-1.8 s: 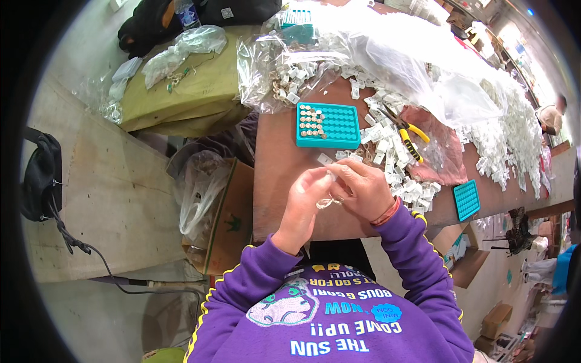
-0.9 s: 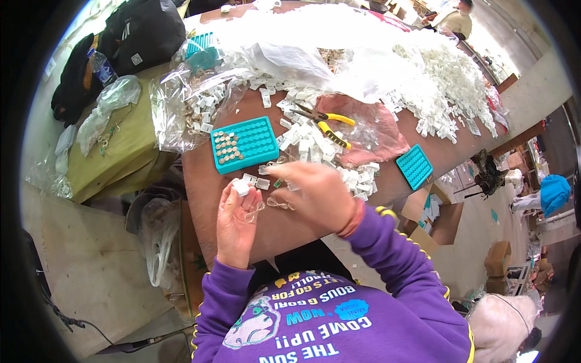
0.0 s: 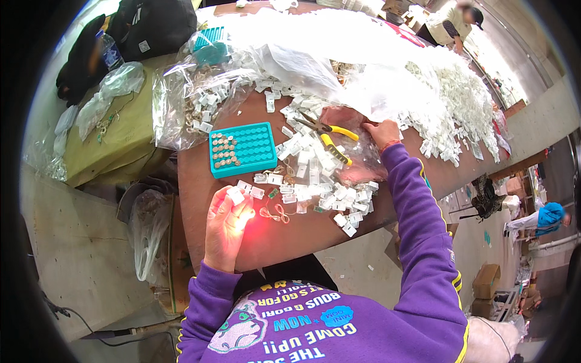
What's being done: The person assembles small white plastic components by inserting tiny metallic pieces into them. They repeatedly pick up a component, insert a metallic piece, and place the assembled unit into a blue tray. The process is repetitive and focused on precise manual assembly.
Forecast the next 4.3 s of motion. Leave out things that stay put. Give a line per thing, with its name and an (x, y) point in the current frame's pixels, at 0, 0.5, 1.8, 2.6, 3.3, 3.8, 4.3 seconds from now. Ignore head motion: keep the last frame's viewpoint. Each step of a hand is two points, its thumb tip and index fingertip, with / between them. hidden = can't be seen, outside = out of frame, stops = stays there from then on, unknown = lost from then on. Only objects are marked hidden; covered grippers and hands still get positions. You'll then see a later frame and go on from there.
white plastic battery case with LED wire: (235, 195) (239, 197) (253, 200) (252, 201) (251, 203) hidden hidden
left hand: (226, 200)/(229, 187) (231, 200)/(235, 187) (245, 196)/(255, 188) (241, 197)/(254, 190) (243, 198)/(253, 194) (235, 119)/(234, 98) (271, 100)/(267, 91)
right hand: (362, 124)/(374, 126) (369, 122)/(377, 125) (260, 196)/(251, 188) (259, 199)/(260, 197) (257, 204)/(252, 199) (283, 219)/(283, 212) (307, 199)/(307, 196)

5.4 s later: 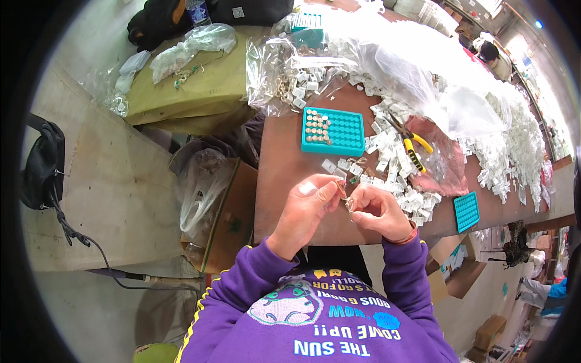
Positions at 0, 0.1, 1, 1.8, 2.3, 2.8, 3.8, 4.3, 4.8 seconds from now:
white hinged plastic battery case: (308, 188) (306, 192) (310, 201) (316, 193) (323, 190) (335, 201) (328, 200) (327, 198) (331, 202)
coiled LED wire with green circuit board: (347, 198) (345, 203) (349, 196) (343, 212) (333, 225) (331, 242) (333, 228) (335, 236) (345, 239)
left hand: (330, 184)/(341, 180) (329, 188)/(339, 184) (335, 196)/(338, 191) (320, 198)/(326, 186) (325, 205)/(319, 194) (331, 219)/(324, 211) stops
right hand: (351, 216)/(355, 211) (349, 221)/(353, 216) (347, 202)/(350, 191) (341, 198)/(340, 194) (333, 203)/(329, 203) (334, 214)/(329, 215) (335, 220)/(336, 218) (335, 220)/(337, 220) (338, 224)/(339, 223)

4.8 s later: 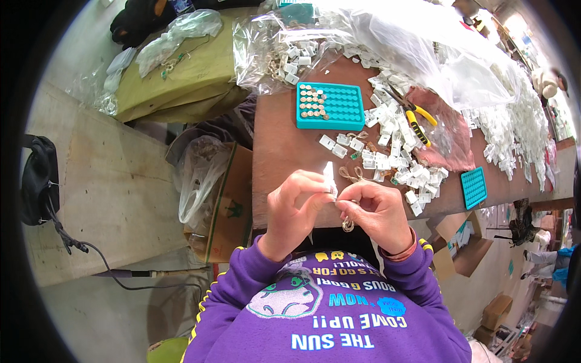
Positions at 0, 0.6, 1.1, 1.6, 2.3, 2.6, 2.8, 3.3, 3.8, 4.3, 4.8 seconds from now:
white hinged plastic battery case: (330, 181) (331, 181) (328, 165) (302, 124) (307, 121) (311, 121) (318, 122) (324, 123) (324, 122) (315, 122) (314, 123)
coiled LED wire with green circuit board: (348, 221) (349, 224) (327, 200) (316, 155) (315, 154) (316, 155) stops
silver button cell battery: hidden hidden hidden hidden hidden (325, 100) (317, 129) (321, 132) (318, 132) stops
left hand: (331, 195)/(322, 187) (329, 194)/(319, 188) (315, 169)/(323, 169) (296, 126)/(297, 126) (300, 125)/(304, 122) (302, 126)/(308, 124) (307, 128)/(311, 124) (314, 132)/(318, 127) (312, 130)/(319, 127) (305, 127)/(310, 125) (303, 126)/(309, 124)
right hand: (339, 205)/(341, 203) (339, 206)/(338, 205) (328, 191)/(329, 184) (331, 115)/(337, 110) (329, 96)/(331, 94) (331, 101)/(330, 96) (324, 128)/(327, 126) (328, 135)/(326, 129) (327, 132)/(323, 121) (336, 102)/(328, 87) (323, 91)/(316, 81)

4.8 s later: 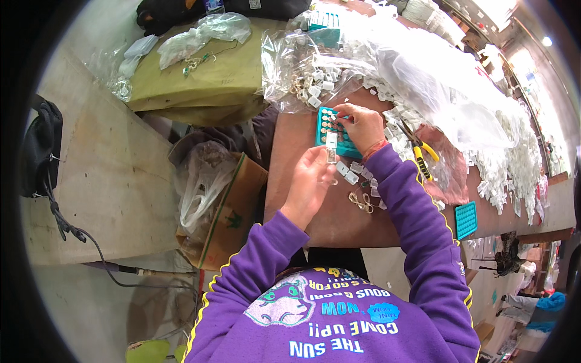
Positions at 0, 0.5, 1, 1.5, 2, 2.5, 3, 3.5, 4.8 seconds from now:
white hinged plastic battery case: (331, 148) (338, 155) (337, 152) (353, 162) (349, 174) (362, 178) (350, 187) (339, 177) (338, 180)
coiled LED wire with green circuit board: (330, 181) (332, 185) (330, 185) (335, 192) (340, 195) (339, 199) (338, 204) (327, 201) hidden
silver button cell battery: (337, 119) (338, 155) (336, 159) hidden hidden hidden hidden hidden hidden
left hand: (321, 149)/(325, 148) (330, 153)/(332, 151) (328, 154)/(330, 152) (340, 159)/(349, 156) (340, 165)/(350, 162) (352, 182)/(353, 177) (337, 180)/(354, 176) (327, 178)/(333, 170) (327, 178)/(329, 172)
right hand: (341, 118)/(337, 108) (343, 156)/(338, 140) (343, 163)/(337, 150) (350, 160)/(347, 148) (347, 185)/(349, 163) (360, 182)/(360, 170) (352, 197)/(354, 180) (359, 193)/(362, 174) (431, 174)/(433, 171)

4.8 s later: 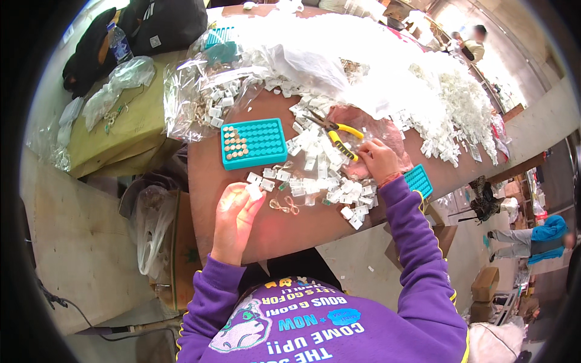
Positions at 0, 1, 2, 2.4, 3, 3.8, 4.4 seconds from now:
white hinged plastic battery case: (254, 191) (251, 192) (256, 192) (256, 192) (260, 192) (262, 196) (265, 197)
left hand: (243, 194)/(244, 187) (240, 191)/(244, 184) (244, 193)/(249, 186) (244, 192)/(249, 185) (247, 192)/(253, 184) (251, 194)/(257, 186) (255, 195)/(262, 186)
right hand: (362, 153)/(363, 149) (371, 150)/(371, 149) (371, 149)/(369, 144) (374, 161)/(374, 159) (289, 179)/(284, 173) (272, 194)/(273, 189) (272, 194)/(273, 190)

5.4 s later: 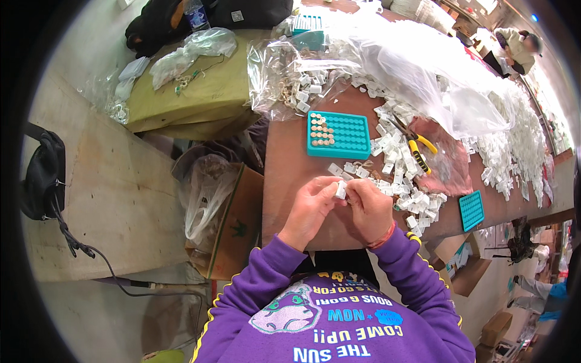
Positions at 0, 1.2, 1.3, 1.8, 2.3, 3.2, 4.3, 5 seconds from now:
white hinged plastic battery case: (356, 170) (362, 166) (360, 155) (316, 191) (305, 191) (313, 199) (325, 205) (335, 205)
coiled LED wire with green circuit board: (365, 163) hidden hidden (372, 179) (352, 198) (365, 208) (350, 222) (348, 239)
left hand: (331, 184)/(340, 179) (351, 167)/(354, 158) (348, 158)/(355, 145) (333, 199)/(335, 182) (335, 192)/(338, 182) (341, 200)/(342, 193) (334, 214)/(339, 203) (339, 226)/(329, 218)
right hand: (349, 191)/(349, 188) (372, 173)/(375, 169) (369, 172)/(373, 169) (383, 166)/(379, 163) (359, 197)/(354, 195) (359, 215)/(366, 202) (349, 212)/(346, 209) (345, 221)/(342, 222)

